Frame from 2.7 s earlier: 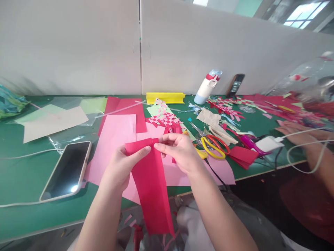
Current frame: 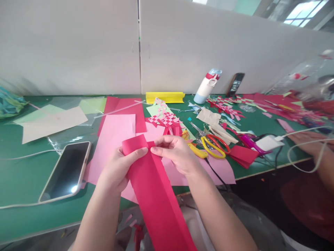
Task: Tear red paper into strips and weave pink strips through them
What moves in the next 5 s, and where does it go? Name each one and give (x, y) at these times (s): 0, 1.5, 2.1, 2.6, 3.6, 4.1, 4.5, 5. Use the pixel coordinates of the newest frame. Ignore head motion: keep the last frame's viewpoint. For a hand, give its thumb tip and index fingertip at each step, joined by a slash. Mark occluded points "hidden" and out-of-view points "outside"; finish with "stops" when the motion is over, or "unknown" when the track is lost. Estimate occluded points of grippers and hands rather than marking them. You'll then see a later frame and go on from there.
long red paper sheet: (156, 190) (147, 176) (148, 177) (148, 177) (146, 174) (148, 171) (146, 171) (144, 169)

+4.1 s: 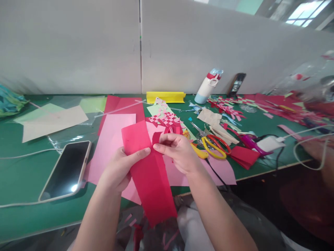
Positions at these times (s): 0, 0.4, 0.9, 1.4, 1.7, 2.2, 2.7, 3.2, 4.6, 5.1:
long red paper sheet: (149, 172) (146, 171) (145, 169) (145, 167) (146, 173) (144, 171) (144, 166) (143, 168) stops

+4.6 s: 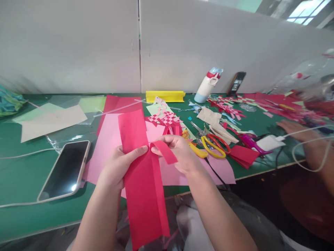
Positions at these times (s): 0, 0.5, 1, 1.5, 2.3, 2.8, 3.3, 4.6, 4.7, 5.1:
long red paper sheet: (142, 170) (144, 169) (143, 168) (142, 166) (144, 165) (142, 163) (146, 162) (143, 162) stops

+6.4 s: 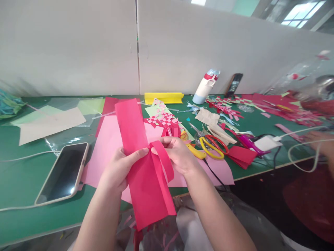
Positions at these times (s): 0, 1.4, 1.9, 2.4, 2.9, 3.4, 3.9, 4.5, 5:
long red paper sheet: (140, 160) (138, 157) (138, 151) (138, 150) (138, 148) (137, 149) (139, 155) (138, 154) (141, 153)

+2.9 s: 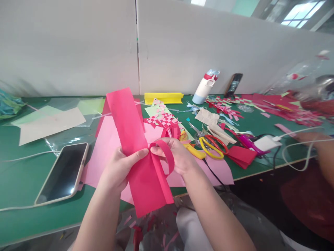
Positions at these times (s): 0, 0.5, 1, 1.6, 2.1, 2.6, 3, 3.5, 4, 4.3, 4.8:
long red paper sheet: (137, 149) (136, 149) (138, 155) (137, 154) (141, 153) (145, 151) (144, 151) (143, 149) stops
right hand: (150, 152)/(152, 148) (151, 151)/(151, 147) (150, 149)/(149, 146) (150, 151)/(149, 148) (151, 150)/(151, 148) (157, 148)/(154, 147) stops

